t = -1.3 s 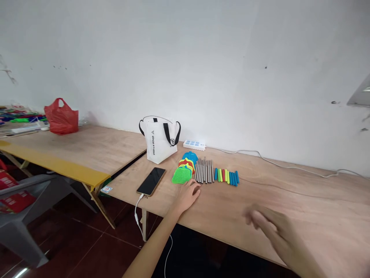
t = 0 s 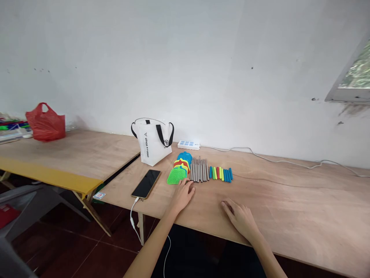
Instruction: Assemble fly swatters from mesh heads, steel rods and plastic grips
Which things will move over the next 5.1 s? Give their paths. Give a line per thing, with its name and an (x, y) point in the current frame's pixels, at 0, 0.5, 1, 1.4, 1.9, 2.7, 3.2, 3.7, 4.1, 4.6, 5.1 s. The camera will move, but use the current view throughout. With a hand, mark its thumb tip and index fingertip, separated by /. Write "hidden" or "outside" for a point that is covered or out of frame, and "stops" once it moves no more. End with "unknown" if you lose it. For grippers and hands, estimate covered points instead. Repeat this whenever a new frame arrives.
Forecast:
left hand: (193, 188)/(195, 183) (193, 188)/(195, 185) (193, 188)/(197, 184) (193, 188)/(196, 184) (193, 188)/(196, 184) (193, 189)/(196, 183) (193, 188)/(195, 181) (193, 188)/(196, 181) (193, 188)/(196, 181) (182, 181)/(182, 172) (185, 186)/(183, 180)

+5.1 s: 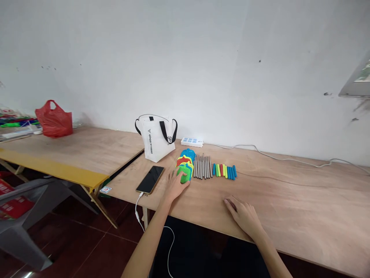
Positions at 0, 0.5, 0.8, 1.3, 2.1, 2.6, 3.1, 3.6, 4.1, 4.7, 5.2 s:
green mesh swatter head: (183, 175) (183, 175) (182, 175) (183, 176) (184, 185) (184, 193) (190, 189) stops
blue mesh swatter head: (190, 175) (188, 179) (188, 176) (187, 176) (190, 187) (189, 194) (194, 190) (196, 190) (196, 190) (197, 190) (194, 190)
left hand: (188, 182)/(187, 177) (190, 183)/(190, 180) (186, 181)/(188, 168) (186, 182)/(182, 172) (187, 196)/(187, 176) (187, 203)/(193, 184) (198, 199)/(199, 186) (197, 198)/(200, 186) (197, 199)/(201, 188) (198, 200)/(201, 188) (195, 198)/(198, 185)
right hand: (227, 201)/(226, 206) (227, 201)/(226, 206) (227, 201)/(226, 207) (227, 201)/(226, 206) (227, 201)/(226, 207) (227, 201)/(226, 207) (227, 201)/(227, 207) (227, 201)/(226, 206) (230, 199)/(229, 202) (230, 200)/(228, 201) (213, 176)/(210, 170)

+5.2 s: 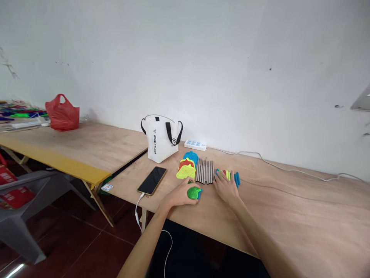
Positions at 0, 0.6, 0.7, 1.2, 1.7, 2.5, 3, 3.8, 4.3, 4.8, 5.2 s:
green mesh swatter head: (192, 193) (181, 187) (180, 186) (177, 186) stops
blue mesh swatter head: (196, 195) (184, 188) (184, 187) (182, 186) stops
blue plastic grip: (217, 173) (221, 188) (227, 196) (233, 202) (236, 201) stops
green plastic grip: (221, 174) (224, 188) (228, 193) (235, 200) (239, 200) stops
steel rod: hidden hidden hidden hidden hidden (214, 173) (215, 174) (221, 196) (232, 223) (206, 204) (201, 200)
steel rod: hidden hidden hidden hidden hidden (216, 173) (217, 175) (223, 195) (235, 222) (205, 201) (202, 198)
left hand: (197, 203)/(200, 190) (183, 195)/(190, 187) (182, 195)/(190, 187) (184, 192)/(190, 187) (214, 202)/(218, 191) (219, 197)/(222, 185) (220, 198)/(220, 185) (226, 222)/(233, 215) (236, 237)/(245, 241) (218, 206)/(218, 203) (211, 203)/(216, 199)
right hand: (216, 181)/(213, 175) (223, 199)/(219, 196) (228, 203)/(224, 203) (237, 207)/(235, 205) (245, 209)/(238, 202) stops

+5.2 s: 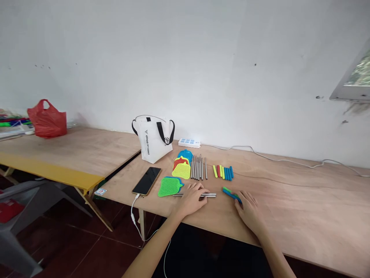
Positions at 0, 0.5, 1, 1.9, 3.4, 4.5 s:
blue plastic grip: (231, 195) (232, 197) (226, 200) (220, 204) stops
green plastic grip: (231, 192) (230, 192) (230, 192) (230, 192) (231, 191) (219, 196)
left hand: (206, 198)/(210, 194) (209, 198)/(205, 196) (212, 199)/(206, 198) (213, 204)/(209, 201) (204, 190)/(203, 191) (210, 197)/(210, 195)
right hand: (237, 200)/(231, 195) (234, 198)/(232, 197) (229, 201)/(226, 200) (222, 204)/(219, 205) (240, 196)/(239, 196) (228, 199)/(225, 196)

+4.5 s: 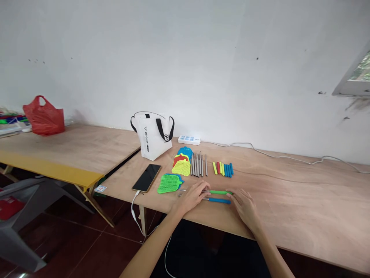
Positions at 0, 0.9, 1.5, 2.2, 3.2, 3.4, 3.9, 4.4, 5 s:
green mesh swatter head: (169, 183) (169, 183) (171, 184) (178, 183) (180, 174) (180, 173) (181, 174) (186, 173) (188, 176)
blue plastic grip: (220, 201) (221, 201) (235, 198) (233, 198) (237, 202) (237, 202) (239, 206) (235, 206) hidden
green plastic grip: (219, 192) (217, 194) (234, 195) (232, 195) (235, 194) (235, 194) (242, 205) (246, 200) (247, 202)
steel rod: (199, 198) (203, 198) (210, 196) (209, 197) (208, 200) (209, 199) (212, 196) (215, 195) (216, 198)
steel rod: (196, 191) (195, 189) (209, 193) (208, 193) (208, 194) (209, 195) (213, 194) (218, 187) (217, 187)
left hand: (210, 194)/(210, 192) (206, 190)/(205, 189) (174, 182)/(175, 175) (176, 185)/(180, 164) (182, 170)/(181, 164) (182, 171)/(181, 165) (184, 171)/(184, 165) (187, 169)/(184, 161) (188, 171)/(186, 164)
right hand: (228, 195)/(225, 193) (224, 200)/(223, 201) (238, 197)/(235, 195) (227, 200)/(226, 198) (216, 201)/(212, 199) (217, 200)/(213, 199) (221, 198)/(223, 199) (229, 194)/(224, 191) (228, 195)/(222, 187)

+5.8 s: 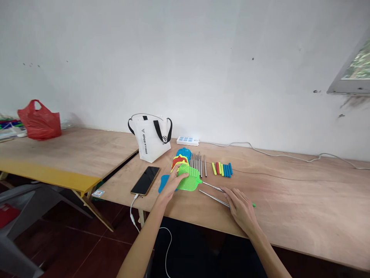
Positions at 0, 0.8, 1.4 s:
green mesh swatter head: (188, 178) (191, 178) (199, 184)
green plastic grip: (246, 201) (252, 200) (262, 208)
steel rod: (216, 188) (219, 188) (228, 195)
left hand: (189, 173)/(185, 166) (193, 174)/(190, 166) (202, 181)/(200, 178)

